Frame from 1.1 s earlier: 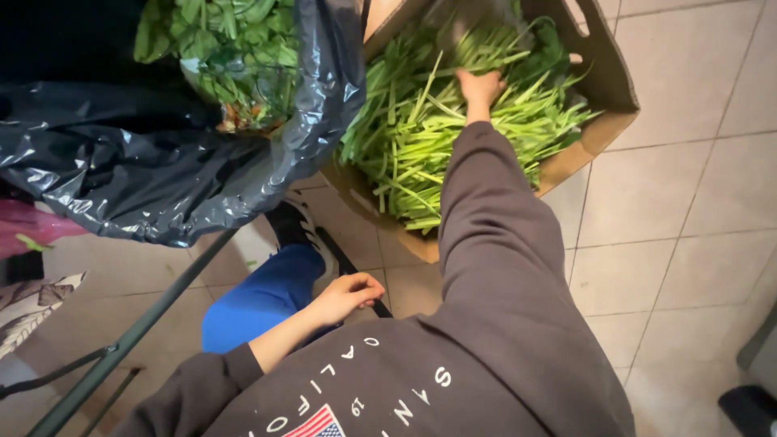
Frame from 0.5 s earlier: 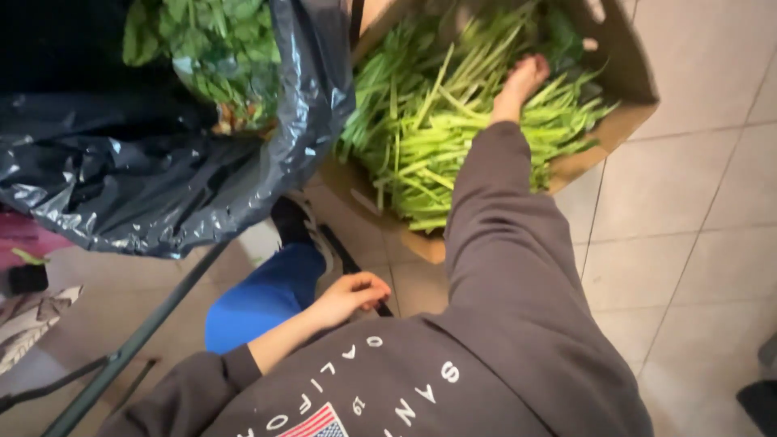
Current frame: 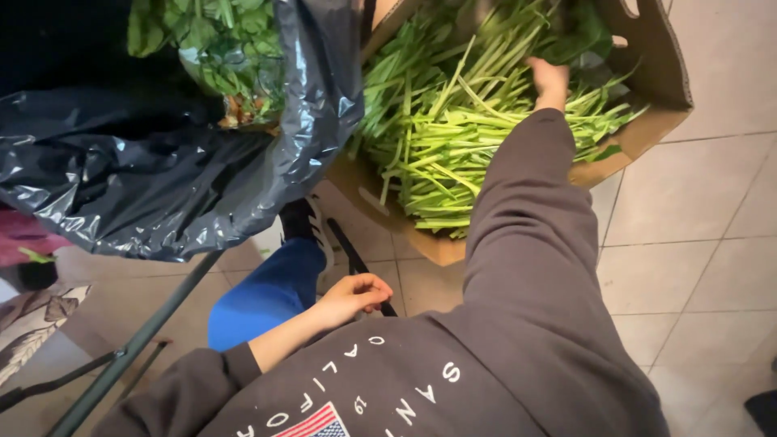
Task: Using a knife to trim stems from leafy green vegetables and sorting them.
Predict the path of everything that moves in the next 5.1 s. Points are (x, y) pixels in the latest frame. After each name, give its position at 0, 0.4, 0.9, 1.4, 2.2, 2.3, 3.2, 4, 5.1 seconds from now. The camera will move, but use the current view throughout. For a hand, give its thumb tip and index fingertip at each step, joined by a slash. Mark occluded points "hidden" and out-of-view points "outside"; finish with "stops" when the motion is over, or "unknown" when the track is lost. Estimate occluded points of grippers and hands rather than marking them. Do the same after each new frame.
tied bunch of leafy greens: hidden hidden (594, 39) (625, 21) (646, 2) (636, 10) (528, 34) (528, 34) (561, 37)
single leafy green stalk: hidden hidden hidden hidden hidden hidden (529, 152) (600, 105) (427, 172)
left hand: (385, 296)/(390, 295) (391, 300)/(395, 300) (398, 299)/(405, 295) (414, 280)/(419, 275) (450, 234)/(452, 227) (454, 230)/(455, 223) (442, 229)/(442, 225) (449, 218)/(449, 214) (434, 180)/(438, 146)
right hand: (528, 57)/(555, 59) (537, 59)/(558, 69) (554, 49)/(571, 59) (573, 42)/(597, 51) (611, 79)/(652, 50) (592, 93)/(615, 73) (555, 124)/(558, 85) (609, 81)/(637, 88) (513, 83)/(492, 74)

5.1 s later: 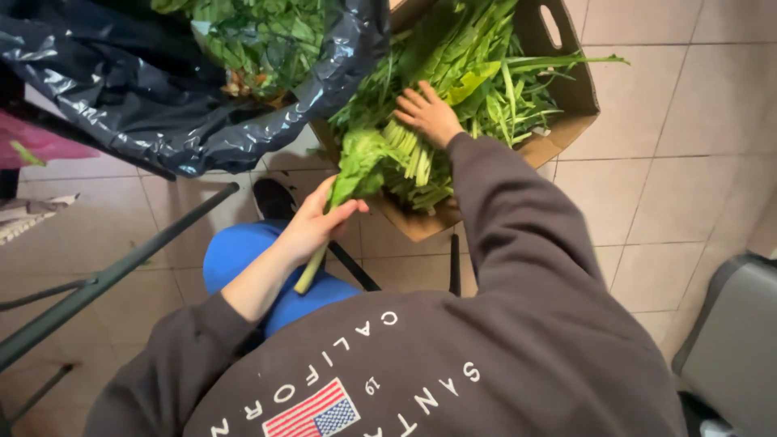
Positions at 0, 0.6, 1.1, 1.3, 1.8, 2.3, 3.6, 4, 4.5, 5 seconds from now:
tied bunch of leafy greens: (447, 85) (451, 50) (352, 57) (282, 62) outside outside outside stops
single leafy green stalk: (345, 194) (233, 184) (116, 200) (101, 238) outside outside outside outside outside outside
left hand: (352, 201)/(353, 170) (230, 248)/(231, 192) (111, 250)/(93, 199) (97, 298)/(60, 253) outside outside outside outside outside outside
right hand: (412, 121)/(395, 112) (474, 31)/(468, 23) unknown

